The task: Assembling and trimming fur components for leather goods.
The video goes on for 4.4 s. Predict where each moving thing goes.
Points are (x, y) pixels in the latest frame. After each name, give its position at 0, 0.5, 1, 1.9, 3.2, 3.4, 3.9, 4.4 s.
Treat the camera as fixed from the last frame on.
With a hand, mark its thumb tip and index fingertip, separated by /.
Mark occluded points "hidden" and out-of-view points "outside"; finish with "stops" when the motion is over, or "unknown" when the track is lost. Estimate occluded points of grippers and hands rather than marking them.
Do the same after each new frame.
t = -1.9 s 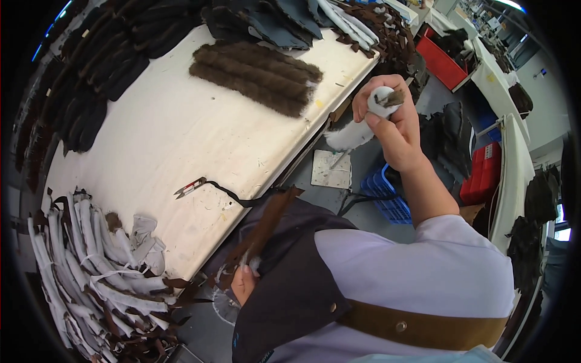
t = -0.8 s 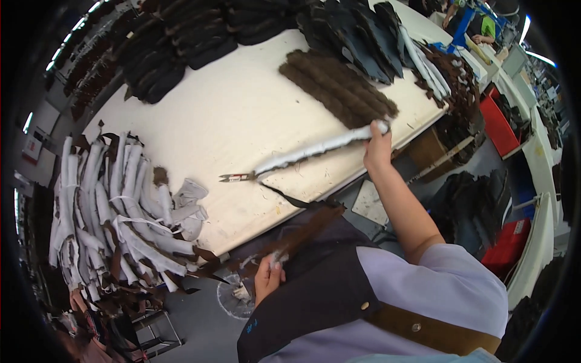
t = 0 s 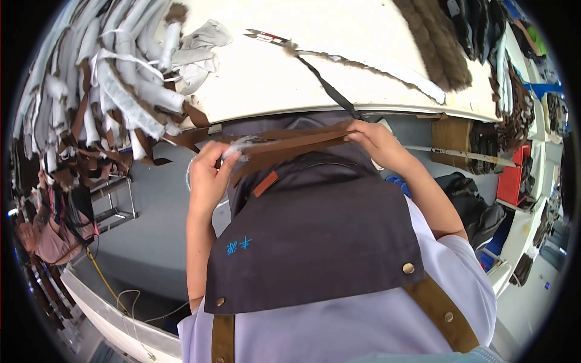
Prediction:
brown fur tube with white lining: (377, 69) (377, 69) (426, 33) hidden outside outside (307, 83) (285, 60)
bunch of brown ribbons: (290, 145) (314, 136) (326, 134) (287, 126) stops
left hand: (239, 153)/(237, 151) (241, 162)/(235, 147) (256, 156)/(254, 147) (240, 119)/(239, 104) (337, 67)/(335, 58) (302, 80)/(293, 55) (252, 3)/(268, 29) outside/(253, 8)
right hand: (350, 138)/(349, 134) (394, 104)/(399, 90) (445, 81)/(447, 78) (418, 42)/(418, 43) (342, 3)/outside (336, 20)/(305, 15) (288, 96)/(290, 100) (279, 81)/(272, 78)

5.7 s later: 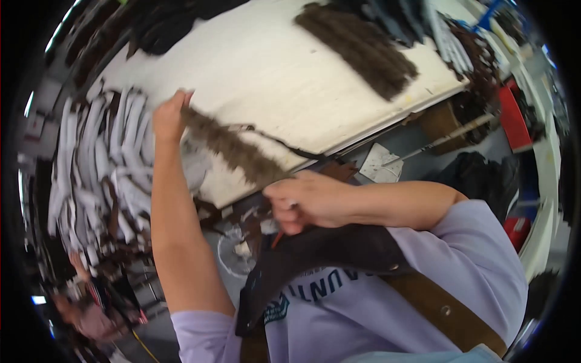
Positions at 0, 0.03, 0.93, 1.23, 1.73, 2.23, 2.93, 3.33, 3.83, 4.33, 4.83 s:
brown fur tube with white lining: (238, 151) (239, 155) outside (353, 26) (345, 18) (375, 46) stops
brown fur tube with white lining: hidden hidden hidden (103, 173) (104, 188) (227, 194) (283, 106) (279, 109) (279, 113) (287, 119) (280, 106)
left hand: (188, 97)/(178, 106) (187, 95)/(177, 102) (108, 175)/(99, 176) (105, 177)/(94, 180) (86, 179)/(100, 185) (313, 232)/(314, 222) (260, 224)/(263, 228) (195, 208)/(234, 210) (244, 239)/(251, 254) (295, 190)/(294, 194) (279, 181)/(283, 206)
right hand: (262, 192)/(285, 208) (274, 194)/(301, 213) (374, 14)/(369, 2) (367, 41)/(362, 26) (346, 35)/(341, 27) (251, 105)/(219, 144) (278, 59)/(271, 58) (287, 59)/(290, 67) (286, 57)/(284, 66) (294, 52)/(293, 65) (276, 71)/(280, 78)

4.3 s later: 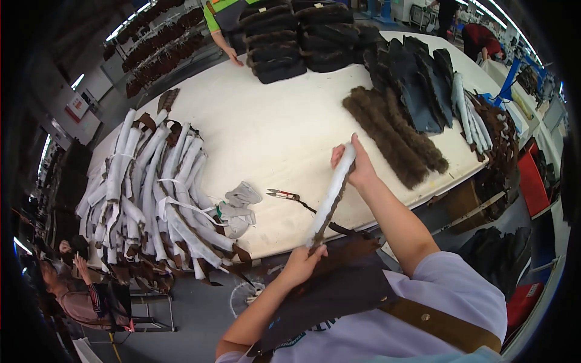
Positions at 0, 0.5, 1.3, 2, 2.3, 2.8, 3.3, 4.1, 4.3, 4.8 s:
brown fur tube with white lining: (333, 192) (330, 180) (318, 209) (300, 239) (292, 220) (306, 226) (342, 238) (333, 217) (320, 224) (296, 207)
left hand: (326, 253)/(325, 256) (318, 242)/(316, 263) (176, 289)/(175, 282) (273, 183)/(262, 188) (270, 178)/(264, 189) (274, 179)/(269, 183) (273, 178)/(263, 187) (294, 174)/(282, 185) (276, 184)/(269, 189) (264, 217)/(258, 217)
right hand: (349, 135)/(346, 147) (330, 147)/(332, 154) (334, 151)/(324, 161) (275, 204)/(279, 215) (273, 197)/(268, 207) (313, 236)/(323, 247) (409, 277)/(411, 287) (357, 230)/(357, 212) (298, 221)/(299, 199) (297, 214)/(288, 197)

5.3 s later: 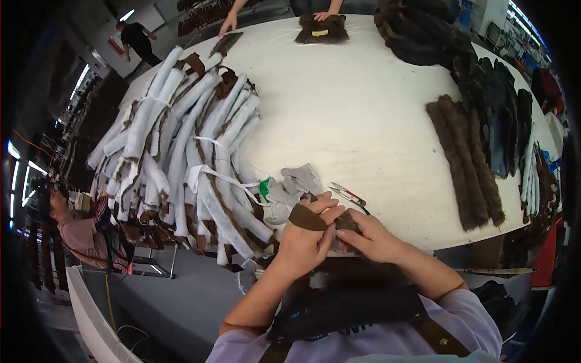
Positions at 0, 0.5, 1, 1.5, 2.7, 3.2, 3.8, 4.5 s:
brown fur tube with white lining: (345, 227) (371, 205) (372, 232) (318, 233) (348, 235) (347, 238) (348, 240) (349, 249)
red-handled metal thread snips: (349, 195) (349, 195) (349, 195) (349, 195) (369, 246) (366, 247) (366, 245) (379, 246)
left hand: (331, 227)/(339, 213) (297, 223)/(278, 190) (357, 224)/(344, 230) (258, 199)/(288, 184) (336, 229)/(349, 246) (335, 232)/(347, 249) (334, 232)/(343, 251) (343, 239)/(338, 258)
right hand: (339, 237)/(339, 230) (363, 209)/(366, 203) (369, 224)/(360, 224) (367, 275)/(360, 264) (377, 230)/(371, 271) (374, 234)/(373, 273) (374, 233)/(371, 268) (382, 234)/(374, 255)

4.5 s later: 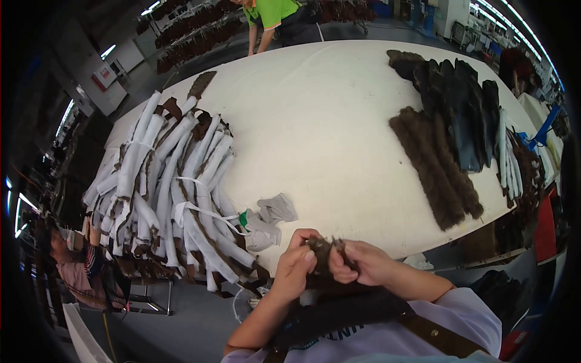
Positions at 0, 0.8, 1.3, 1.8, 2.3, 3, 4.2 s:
brown fur tube with white lining: (320, 261) (316, 250) (314, 259) (332, 256) (315, 249) (322, 244) (345, 252)
red-handled metal thread snips: (343, 254) (325, 243) (331, 239) (346, 222) (331, 253) (326, 234) (347, 210)
left hand: (312, 253)/(311, 270) (312, 247)/(308, 238) (316, 246)/(320, 245) (306, 233)/(322, 222) (304, 243)/(320, 228) (316, 237)/(316, 238) (315, 233)/(323, 235)
right hand: (345, 243)/(343, 264) (321, 250)/(327, 241) (327, 247)/(335, 241) (333, 231)/(339, 232) (337, 235)/(335, 273) (332, 231)/(337, 256) (330, 228)/(345, 222)

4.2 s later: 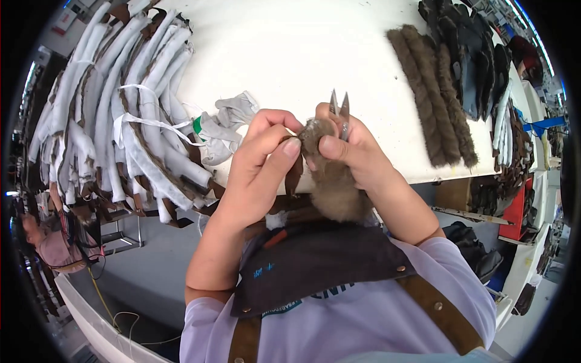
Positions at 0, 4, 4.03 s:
left hand: (291, 145)/(301, 149) (319, 217)/(324, 165) (323, 218)/(331, 165)
right hand: (314, 139)/(334, 134) (335, 206)/(336, 195) (324, 214)/(327, 206)

